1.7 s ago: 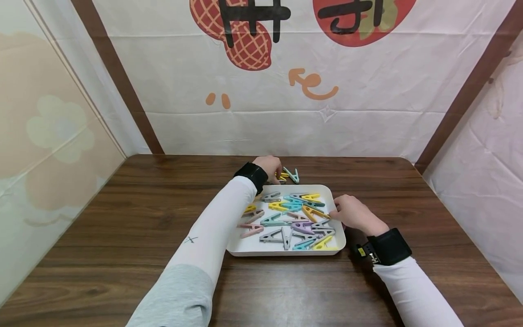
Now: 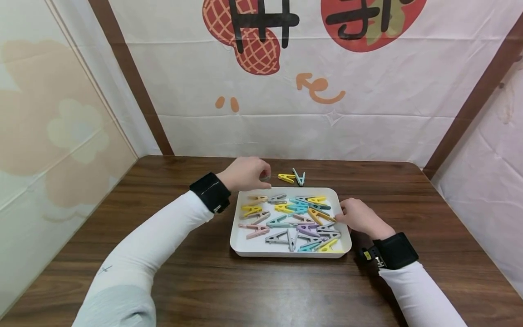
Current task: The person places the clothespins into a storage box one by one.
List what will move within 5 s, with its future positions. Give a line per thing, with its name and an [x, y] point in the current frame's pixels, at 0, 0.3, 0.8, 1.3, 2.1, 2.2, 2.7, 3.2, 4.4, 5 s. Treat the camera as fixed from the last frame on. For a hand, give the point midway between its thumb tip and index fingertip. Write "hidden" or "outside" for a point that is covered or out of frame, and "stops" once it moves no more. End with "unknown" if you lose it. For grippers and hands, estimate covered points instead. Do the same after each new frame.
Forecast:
gray-green clothespin: hidden [260, 202] [256, 229] [254, 235] [251, 238] stops
left hand: [259, 184] [255, 209] [247, 234] [246, 242] [244, 244] [245, 244] [253, 219] [267, 185] [281, 182] [281, 181]

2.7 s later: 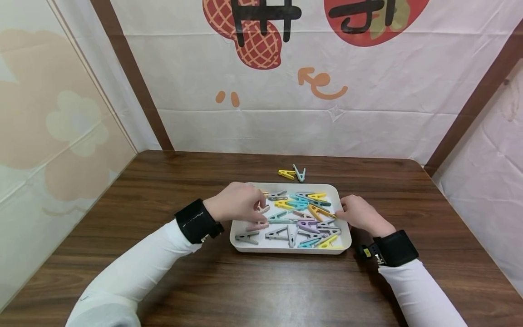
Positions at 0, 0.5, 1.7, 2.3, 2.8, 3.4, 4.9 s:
yellow clothespin: [286, 173] [286, 173] [293, 175] [292, 176] [282, 166] [279, 192] [264, 214]
left hand: [253, 215] [268, 181] [282, 178] [281, 177] [273, 170] [269, 195] [263, 210]

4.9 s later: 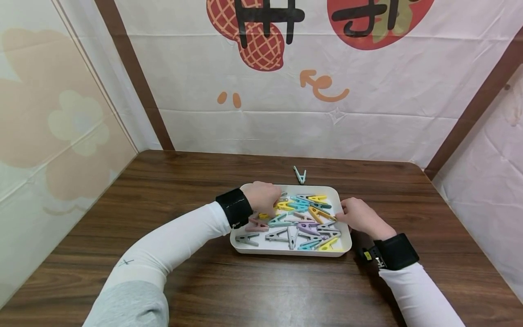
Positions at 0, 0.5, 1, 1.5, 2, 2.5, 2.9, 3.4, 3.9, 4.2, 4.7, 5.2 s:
mint green clothespin: [301, 176] [301, 176] [301, 176] [301, 176] hidden hidden hidden hidden [311, 178] [313, 177] [310, 164] [302, 165]
left hand: [264, 211] [272, 193] [289, 171] [294, 175] [304, 177] [305, 173] [302, 173] [297, 174] [295, 174] [298, 173] [296, 169] [291, 172]

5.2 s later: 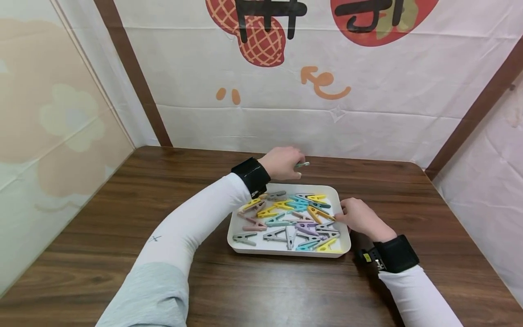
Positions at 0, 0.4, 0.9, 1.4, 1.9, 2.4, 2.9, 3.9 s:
mint green clothespin: [302, 164] [300, 177] [289, 210] [278, 231] [276, 239] [274, 241] [264, 245] [264, 245]
left hand: [291, 171] [290, 184] [284, 216] [270, 238] [270, 241] [268, 241] [266, 237] [221, 191]
right hand: [325, 215] [325, 214] [325, 214] [325, 214] [326, 214] [325, 214] [325, 214] [338, 196]

